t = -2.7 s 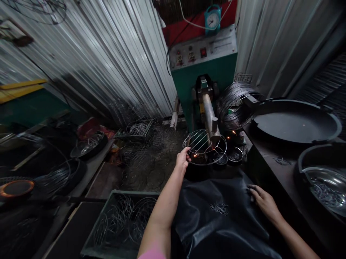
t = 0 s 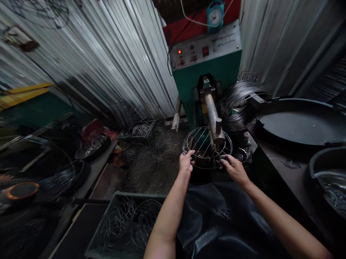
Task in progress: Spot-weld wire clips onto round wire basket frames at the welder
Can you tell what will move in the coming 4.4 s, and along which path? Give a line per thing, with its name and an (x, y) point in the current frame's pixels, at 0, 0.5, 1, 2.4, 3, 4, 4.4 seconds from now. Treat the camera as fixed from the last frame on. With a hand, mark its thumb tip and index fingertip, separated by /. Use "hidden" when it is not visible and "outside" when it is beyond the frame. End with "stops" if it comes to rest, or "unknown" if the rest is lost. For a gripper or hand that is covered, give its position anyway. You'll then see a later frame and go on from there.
right hand: (220, 158)/(218, 159) (222, 156)/(220, 156) (250, 184)/(248, 182) (221, 161)/(219, 161) (220, 158)/(219, 157) (246, 184)/(245, 183) (245, 186)/(245, 186)

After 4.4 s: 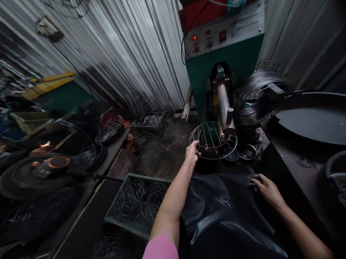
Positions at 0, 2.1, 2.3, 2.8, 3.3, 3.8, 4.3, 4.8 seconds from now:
right hand: (251, 178)/(252, 180) (248, 168)/(246, 168) (253, 180)/(250, 178) (227, 156)/(225, 156) (224, 151)/(223, 152) (227, 149)/(226, 150) (227, 148)/(226, 148) (240, 181)/(237, 180)

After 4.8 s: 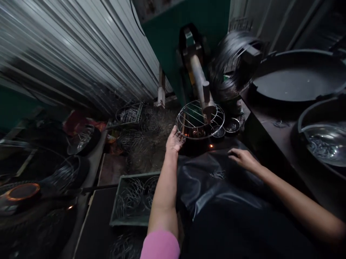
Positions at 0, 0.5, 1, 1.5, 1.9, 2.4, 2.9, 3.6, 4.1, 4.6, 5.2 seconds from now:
small bunch of wire clips: hidden (217, 174) (216, 177) (232, 171) (252, 162) (250, 160) (251, 158) (213, 132) (214, 131) (214, 126) hidden
left hand: (177, 127)/(179, 132) (180, 162)/(180, 159) (181, 162)/(181, 157) (182, 161)/(182, 157) (182, 147)/(182, 147) (183, 121)/(183, 124) (185, 120)/(182, 125) (189, 123)/(183, 126) (189, 123)/(183, 126) (190, 119)/(185, 124) (190, 121)/(187, 126)
right hand: (229, 156)/(227, 155) (224, 174)/(220, 173) (222, 175)/(220, 177) (233, 173)/(235, 173) (249, 165)/(250, 165) (250, 163)/(249, 161) (248, 161)/(251, 162) (210, 133)/(210, 134) (212, 132)/(211, 133) (212, 127)/(212, 128) (228, 128)/(224, 126)

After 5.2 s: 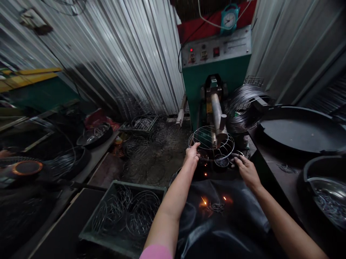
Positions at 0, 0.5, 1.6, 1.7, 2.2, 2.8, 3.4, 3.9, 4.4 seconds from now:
right hand: (234, 157)/(230, 155) (243, 188)/(240, 185) (218, 159)/(217, 159) (218, 158)/(217, 158) (219, 156)/(218, 157) (219, 153)/(219, 154) (227, 161)/(225, 158) (222, 156)/(222, 157) (220, 157)/(219, 156)

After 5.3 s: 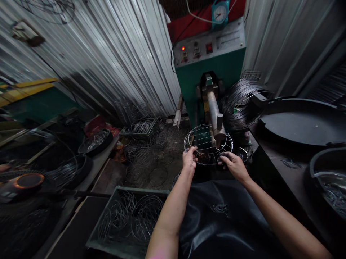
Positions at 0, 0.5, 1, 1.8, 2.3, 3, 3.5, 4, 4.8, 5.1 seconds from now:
left hand: (197, 145)/(191, 149) (197, 144)/(191, 150) (191, 140)/(191, 147) (196, 145)/(191, 150) (197, 144)/(190, 150) (195, 143)/(190, 148) (195, 143)/(191, 149) (196, 142)/(190, 148) (195, 144)/(192, 150) (191, 140)/(191, 148)
right hand: (219, 155)/(219, 156) (220, 153)/(220, 154) (230, 158)/(228, 156) (218, 162)/(214, 161) (220, 159)/(218, 159) (223, 155)/(221, 154) (220, 156)/(218, 156) stops

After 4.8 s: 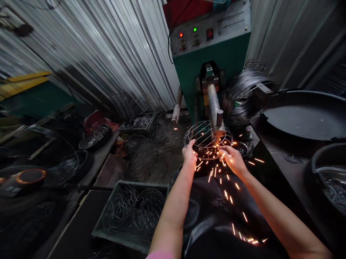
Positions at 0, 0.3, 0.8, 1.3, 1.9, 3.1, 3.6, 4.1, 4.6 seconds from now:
round wire basket frame: (208, 140) (210, 140) (212, 157) (215, 167) (209, 167) (193, 150) (201, 150) (207, 151) (208, 150)
left hand: (194, 140)/(191, 146) (191, 136)/(190, 144) (194, 158)/(188, 161) (197, 179)/(192, 179) (195, 185)/(188, 179) (188, 157)/(181, 164) (196, 158)/(191, 163) (204, 158)/(197, 164) (210, 159)/(204, 164)
right hand: (219, 149)/(218, 150) (220, 150)/(218, 150) (229, 176)/(225, 174) (243, 200)/(238, 191) (258, 198)/(255, 196) (258, 200)/(254, 196) (259, 200)/(255, 197) stops

